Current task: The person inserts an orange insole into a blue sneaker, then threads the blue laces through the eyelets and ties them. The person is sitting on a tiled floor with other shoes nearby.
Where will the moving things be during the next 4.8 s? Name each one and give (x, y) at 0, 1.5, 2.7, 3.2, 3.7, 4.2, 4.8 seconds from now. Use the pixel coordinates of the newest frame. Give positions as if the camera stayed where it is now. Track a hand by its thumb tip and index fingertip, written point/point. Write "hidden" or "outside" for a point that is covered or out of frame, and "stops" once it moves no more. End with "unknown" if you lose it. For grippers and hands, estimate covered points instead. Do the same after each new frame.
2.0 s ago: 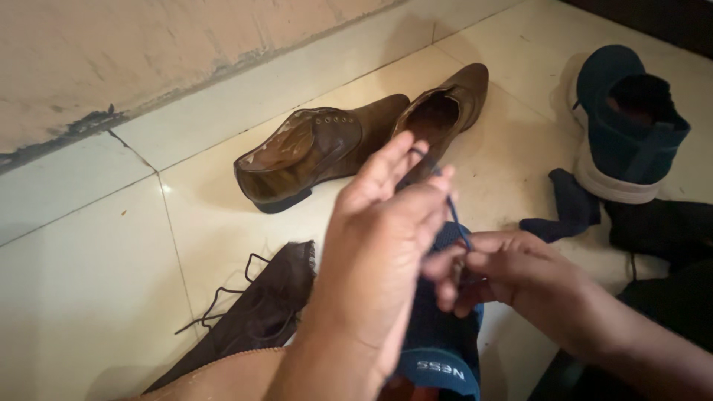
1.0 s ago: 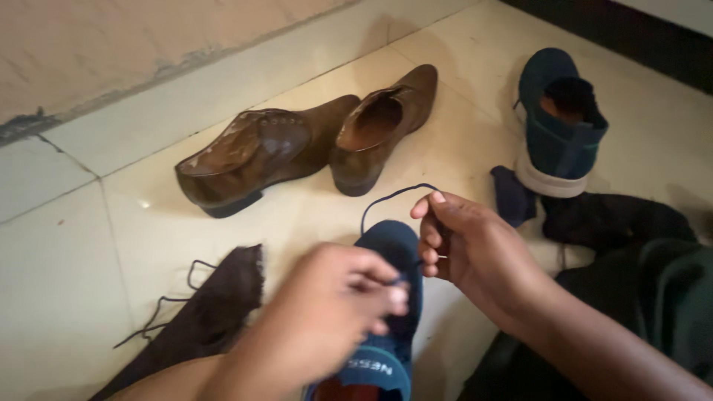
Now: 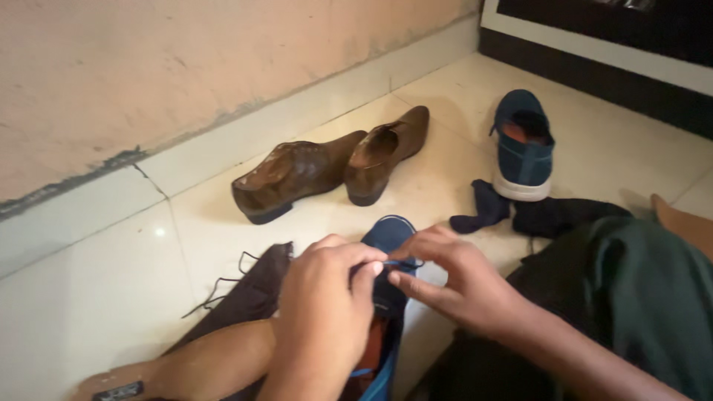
blue sneaker: (381, 312) (369, 310) (377, 311) (372, 318) (365, 315) (353, 333) (357, 320)
blue shoelace: (399, 264) (358, 283) (366, 290) (364, 302) (366, 306) (365, 296) (361, 292)
left hand: (376, 261)/(377, 254) (338, 287)/(338, 283) (343, 284)/(341, 288) (352, 308)/(351, 306) (353, 318)/(348, 311) (415, 344)/(383, 382) (339, 310)/(351, 303)
right hand: (392, 279)/(389, 258) (376, 288)/(369, 275) (371, 294)/(367, 282) (368, 300)/(378, 278) (366, 300)/(385, 274) (366, 294)/(381, 266) (365, 292)/(379, 268)

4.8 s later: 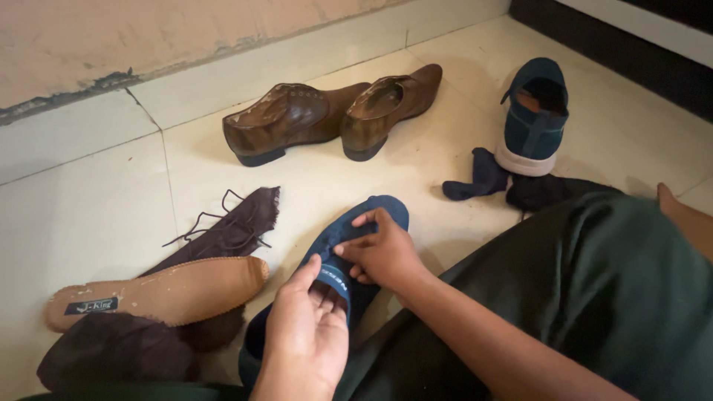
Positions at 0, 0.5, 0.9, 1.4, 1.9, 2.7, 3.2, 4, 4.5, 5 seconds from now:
blue sneaker: (329, 276) (335, 280) (331, 284) (332, 280) (339, 283) (342, 288) (343, 283) (347, 286) (348, 286) (331, 283)
blue shoelace: (338, 250) (347, 252) (345, 248) (349, 254) (355, 257) (355, 258) (351, 259) (347, 259) (343, 261) (318, 238)
left hand: (312, 263)/(325, 259) (323, 268)/(334, 270) (328, 265)/(339, 275) (333, 255)/(327, 262) (318, 256)/(327, 265) (332, 258)/(339, 268) (338, 254)/(336, 275) (332, 258)/(332, 260) (327, 264)/(329, 269) (296, 212)/(290, 224)
right hand: (341, 250)/(359, 229) (348, 248)/(366, 228) (353, 252)/(368, 233) (352, 258)/(355, 251) (356, 260)/(359, 258) (355, 262)/(357, 262) (351, 263)/(353, 261) (349, 260)/(351, 260) (347, 262)/(349, 263) (345, 255)/(354, 237)

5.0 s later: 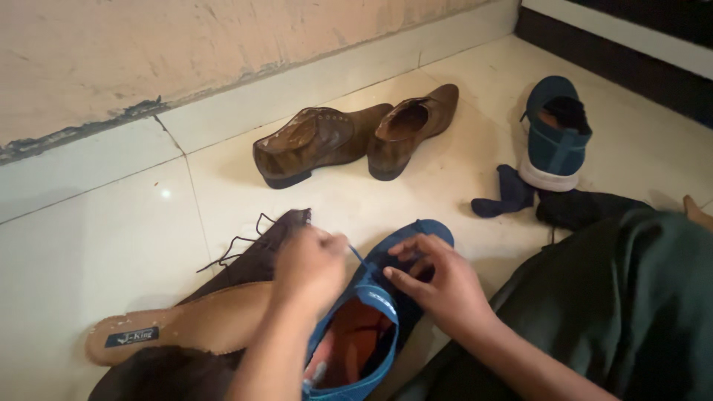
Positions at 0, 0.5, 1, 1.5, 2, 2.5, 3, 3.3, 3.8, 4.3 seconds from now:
blue sneaker: (373, 303) (388, 297) (373, 301) (371, 291) (382, 297) (383, 294) (381, 263) stops
blue shoelace: (361, 258) (371, 261) (370, 246) (341, 252) (371, 273) (360, 258) (371, 239) (384, 230) (396, 228) (388, 210)
left hand: (340, 233)/(332, 245) (346, 259)/(342, 241) (366, 242)/(364, 252) (316, 236)/(312, 241) (351, 273)/(363, 272) (340, 256)/(344, 246) (336, 247)/(332, 242) (386, 238)/(370, 231) (390, 227)/(382, 246) (374, 214)/(358, 222)
right hand: (390, 276)/(397, 257) (400, 266)/(391, 233) (364, 272)/(363, 244) (366, 297)/(364, 230) (404, 338)/(392, 226) (409, 338)/(395, 222) (435, 267)/(415, 228) (441, 247)/(418, 212) (409, 233)/(403, 212) (422, 197)/(418, 201)

